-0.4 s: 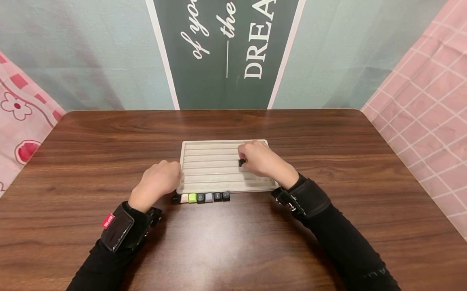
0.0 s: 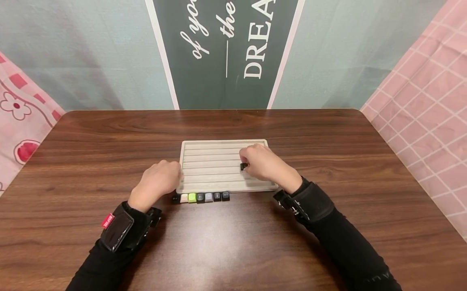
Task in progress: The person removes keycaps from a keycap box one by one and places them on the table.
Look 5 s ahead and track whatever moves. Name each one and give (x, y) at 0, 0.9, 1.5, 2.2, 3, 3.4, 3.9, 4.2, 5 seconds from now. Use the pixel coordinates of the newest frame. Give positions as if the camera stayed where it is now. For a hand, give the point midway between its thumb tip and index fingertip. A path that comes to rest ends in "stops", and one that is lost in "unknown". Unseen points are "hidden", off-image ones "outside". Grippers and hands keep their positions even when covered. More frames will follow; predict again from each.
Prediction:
black keycap: (243, 167) (242, 180) (238, 192) (236, 197) (236, 197) (236, 198) (234, 196) stops
right hand: (252, 168) (251, 182) (246, 195) (244, 199) (244, 201) (246, 201) (243, 201) stops

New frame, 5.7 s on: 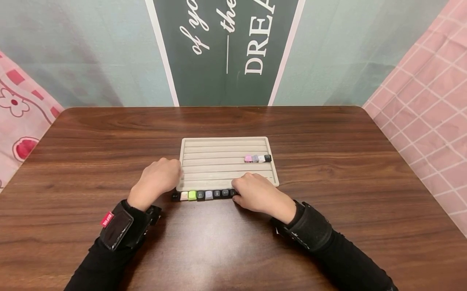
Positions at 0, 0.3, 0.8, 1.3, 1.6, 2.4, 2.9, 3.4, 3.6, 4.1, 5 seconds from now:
right hand: (241, 199) (242, 200) (249, 195) (256, 185) (261, 177) (261, 157) (255, 157) stops

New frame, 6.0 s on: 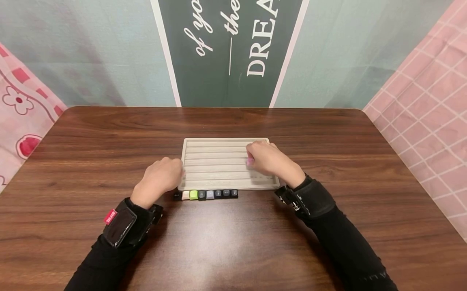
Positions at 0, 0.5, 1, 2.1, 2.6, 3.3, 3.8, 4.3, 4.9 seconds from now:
pink keycap: (250, 161) (252, 166) (250, 176) (245, 191) stops
right hand: (257, 162) (259, 169) (257, 178) (252, 192) stops

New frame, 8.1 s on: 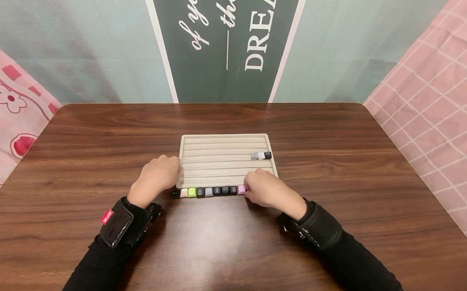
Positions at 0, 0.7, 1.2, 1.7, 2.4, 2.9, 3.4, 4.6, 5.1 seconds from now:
right hand: (254, 196) (260, 191) (264, 180) (271, 168) (268, 156) stops

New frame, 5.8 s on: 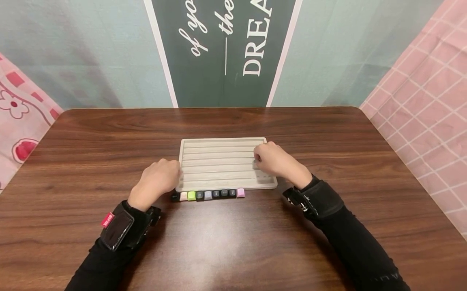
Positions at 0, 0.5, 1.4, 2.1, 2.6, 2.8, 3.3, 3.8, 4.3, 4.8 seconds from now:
grey keycap: (256, 162) (256, 167) (255, 176) (253, 185) (251, 192) (251, 194) (253, 194) (253, 195) (251, 194) (249, 192)
right hand: (264, 164) (264, 169) (263, 180) (260, 190) (258, 196) (259, 197) stops

